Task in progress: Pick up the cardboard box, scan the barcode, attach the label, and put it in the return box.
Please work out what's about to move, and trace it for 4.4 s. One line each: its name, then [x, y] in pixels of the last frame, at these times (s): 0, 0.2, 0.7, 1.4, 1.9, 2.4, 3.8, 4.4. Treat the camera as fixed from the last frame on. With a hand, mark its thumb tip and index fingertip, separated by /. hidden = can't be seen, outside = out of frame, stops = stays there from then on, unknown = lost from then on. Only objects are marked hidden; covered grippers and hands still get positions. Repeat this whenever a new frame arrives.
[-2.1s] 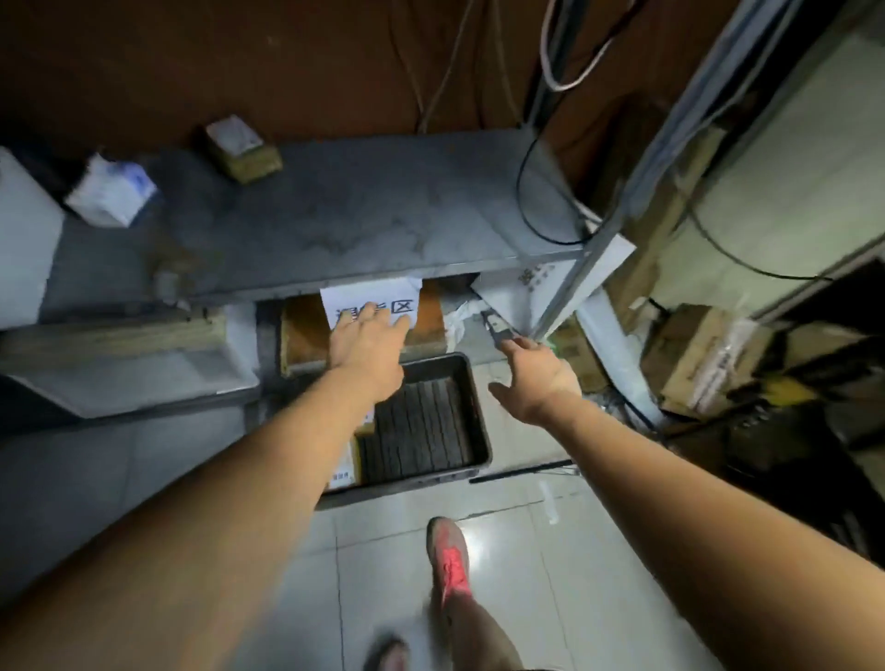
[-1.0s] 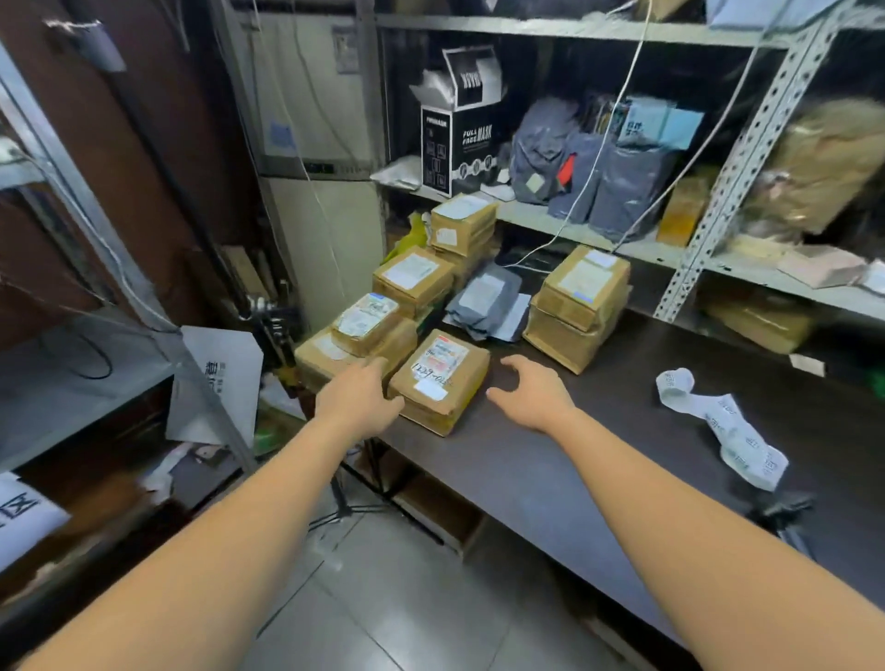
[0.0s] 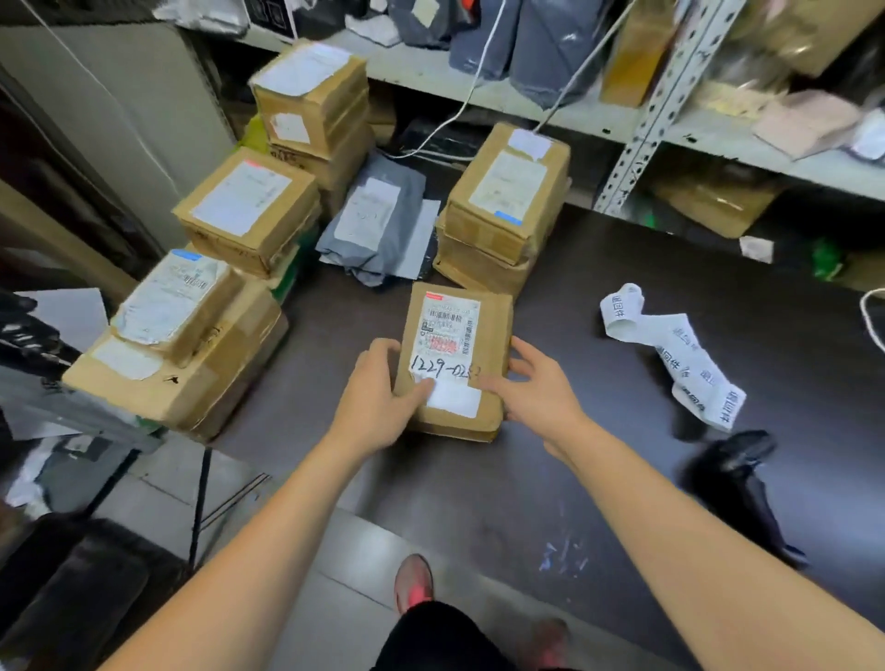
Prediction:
cardboard box with handwritten 1229: [454, 360] [565, 396] [685, 472] [671, 460] [682, 454] [690, 455] [722, 456] [742, 471]
black barcode scanner: [747, 491] [747, 491] [747, 491] [767, 485] outside outside outside outside
left hand: [432, 382]/[407, 352] [535, 416]/[512, 362] [649, 484]/[609, 427] [650, 482]/[593, 424] [663, 472]/[599, 420] [667, 470]/[599, 421] [674, 472]/[603, 417] [637, 443]/[583, 406]
right hand: [474, 377]/[490, 334] [583, 414]/[597, 369] [685, 483]/[696, 446] [743, 515]/[769, 501] [795, 469]/[794, 485] [802, 468]/[804, 485] [771, 498]/[817, 484] [758, 415]/[743, 393]

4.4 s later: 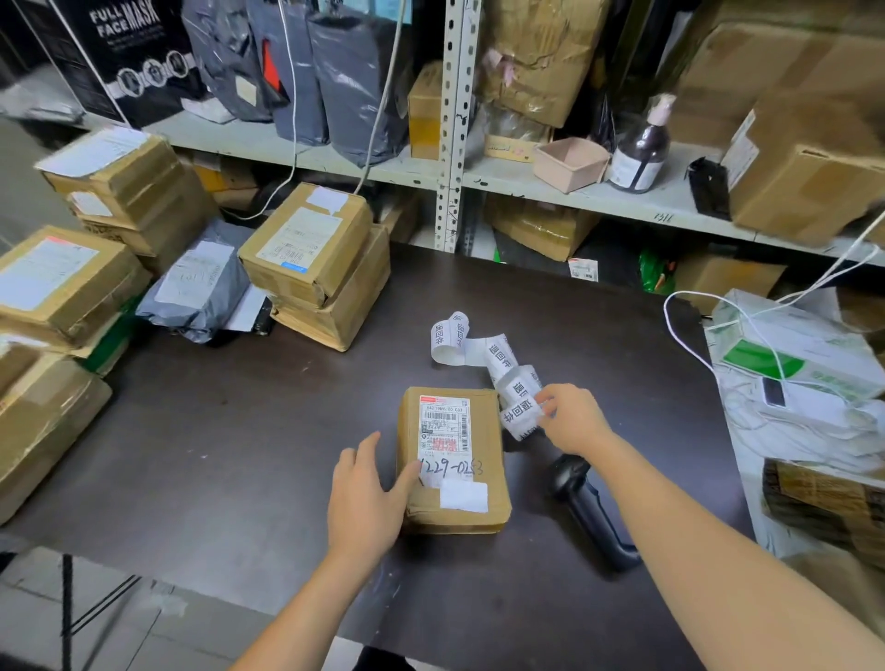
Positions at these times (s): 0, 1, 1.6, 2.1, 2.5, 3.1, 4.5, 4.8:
cardboard box with handwritten 1229: [454, 458] [454, 458] [454, 458] [454, 458] [454, 458] [454, 458] [443, 473] [292, 526]
white return sticker: hidden hidden [497, 413] [451, 426] [460, 440] [473, 457] [458, 466] [331, 496]
left hand: [415, 460]/[376, 431] [514, 418]/[521, 426] [483, 400]/[492, 404] [444, 424]/[443, 389] [442, 439]/[447, 403] [455, 450]/[467, 446] [422, 489]/[420, 451] [290, 542]/[257, 503]
right hand: [545, 417]/[537, 398] [521, 420]/[516, 413] [535, 416]/[537, 416] [541, 404]/[539, 393] [474, 443]/[479, 421] [488, 448]/[488, 448] [482, 454]/[477, 455] [347, 479]/[341, 469]

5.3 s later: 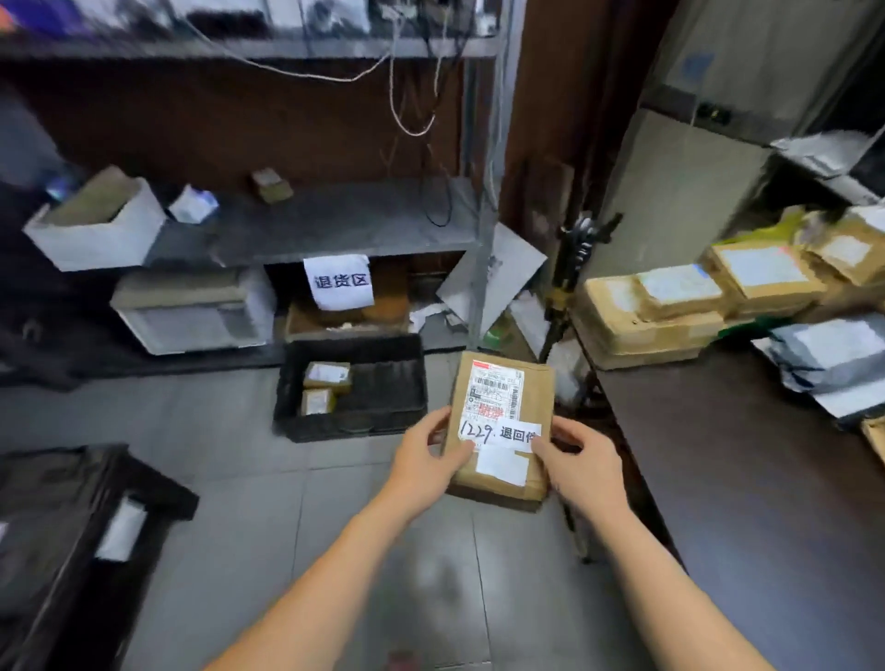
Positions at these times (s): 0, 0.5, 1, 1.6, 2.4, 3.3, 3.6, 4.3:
cardboard box with handwritten 1229: [499, 427] [335, 352] [332, 340] [342, 381] [353, 403] [346, 382] [346, 382] hidden
white return sticker: [517, 436] [362, 367] [349, 349] [349, 377] [357, 396] hidden hidden hidden
left hand: [472, 442]/[458, 407] [332, 380]/[321, 347] [329, 362]/[322, 352] [331, 390]/[323, 388] [338, 408]/[332, 403] [343, 271]/[344, 263] [409, 238]/[417, 224] [710, 399]/[737, 370]
right hand: [532, 437]/[543, 415] [372, 369]/[380, 358] [357, 358]/[354, 340] [358, 374]/[349, 370] [362, 393]/[361, 389] [386, 293]/[399, 287] [442, 278]/[464, 270] [816, 516]/[861, 508]

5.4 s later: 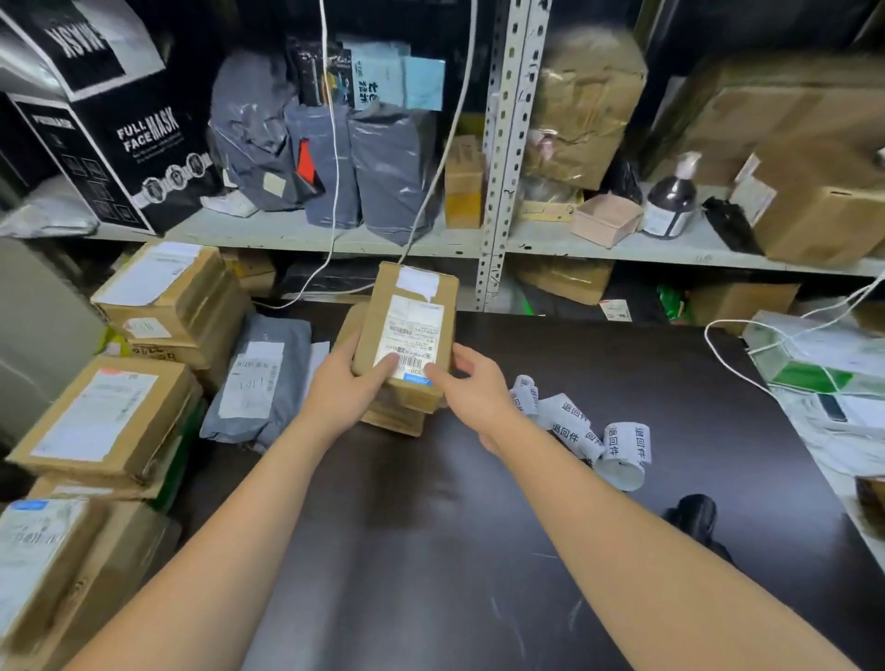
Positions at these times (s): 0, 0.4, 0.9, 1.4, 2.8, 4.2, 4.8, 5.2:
cardboard box with blue-marked shipping label: [407, 332] [615, 488] [688, 651] [657, 646] [584, 557] stops
black barcode scanner: [698, 528] [698, 528] [698, 528] [692, 543] [728, 543] [780, 574] stops
strip of white return labels: [574, 429] [574, 429] [574, 429] [574, 429] [574, 429] [574, 429] [568, 412] [551, 423]
left hand: [394, 356]/[388, 332] [569, 502]/[542, 460] [653, 666]/[609, 617] outside/[550, 621] [624, 642]/[520, 551] [547, 536]/[493, 518] [494, 544]/[465, 526] [494, 513]/[490, 498]
right hand: [428, 368]/[427, 347] [613, 498]/[614, 486] [684, 658]/[691, 647] [745, 611]/[736, 581] [787, 587]/[769, 566] [690, 483]/[683, 458] [524, 407]/[523, 396] [536, 414]/[539, 405]

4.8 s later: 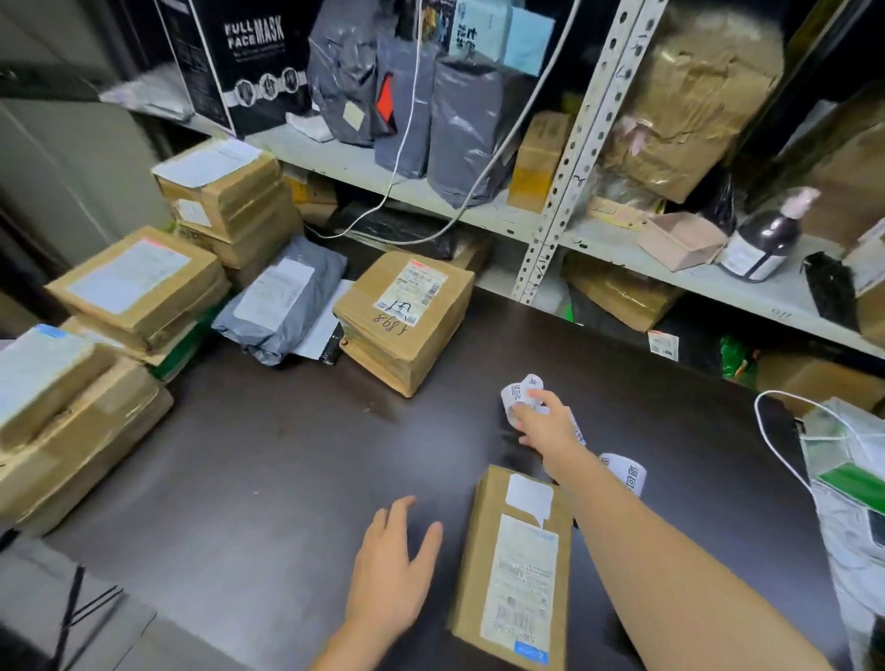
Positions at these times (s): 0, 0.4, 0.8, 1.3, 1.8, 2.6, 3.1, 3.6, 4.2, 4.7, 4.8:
strip of white return labels: [564, 426] [539, 429] [531, 436] [545, 458] [567, 451] [579, 443] [577, 447] [586, 450] [581, 471] [566, 468] [565, 469]
left hand: [431, 520]/[413, 494] [440, 490]/[441, 474] [521, 458]/[522, 452] [483, 429]/[488, 429] [625, 439]/[598, 428] [616, 474]/[584, 432] [603, 419]/[607, 430] [629, 416]/[633, 430] [654, 477]/[650, 483] [665, 496]/[655, 486] [657, 490]/[653, 487]
right hand: [517, 404]/[521, 393] [522, 412]/[528, 404] [533, 472]/[534, 421] [648, 493]/[628, 467] [650, 479]/[638, 457] [653, 470]/[653, 462] [670, 484]/[668, 468] [624, 479]/[618, 475] [650, 478]/[639, 478] [646, 486]/[639, 491] [647, 486]/[639, 495]

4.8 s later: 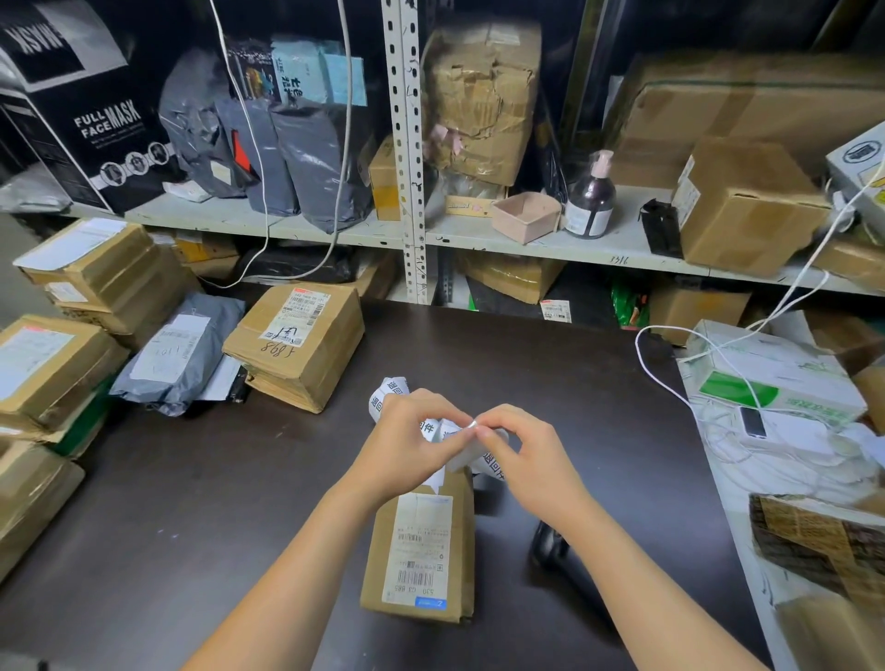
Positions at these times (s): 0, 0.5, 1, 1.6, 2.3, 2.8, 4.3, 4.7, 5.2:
cardboard box with blue-marked shipping label: [419, 540] [419, 540] [419, 540] [419, 540] [419, 540] [418, 536] outside outside outside
strip of white return labels: [440, 436] [457, 428] [464, 432] [453, 432] [453, 432] [453, 432] hidden hidden hidden
white return sticker: hidden [442, 417] [399, 401] [427, 483] [421, 506] [419, 510] outside outside outside
left hand: [477, 426]/[478, 425] [450, 407]/[456, 417] [392, 401]/[394, 406] [414, 478]/[401, 452] [395, 494]/[404, 489] [398, 497]/[388, 482] outside outside outside
right hand: [481, 427]/[468, 435] [489, 427]/[478, 435] [518, 416]/[527, 411] [440, 473]/[446, 448] [434, 500]/[437, 486] [447, 501]/[448, 497] outside outside outside

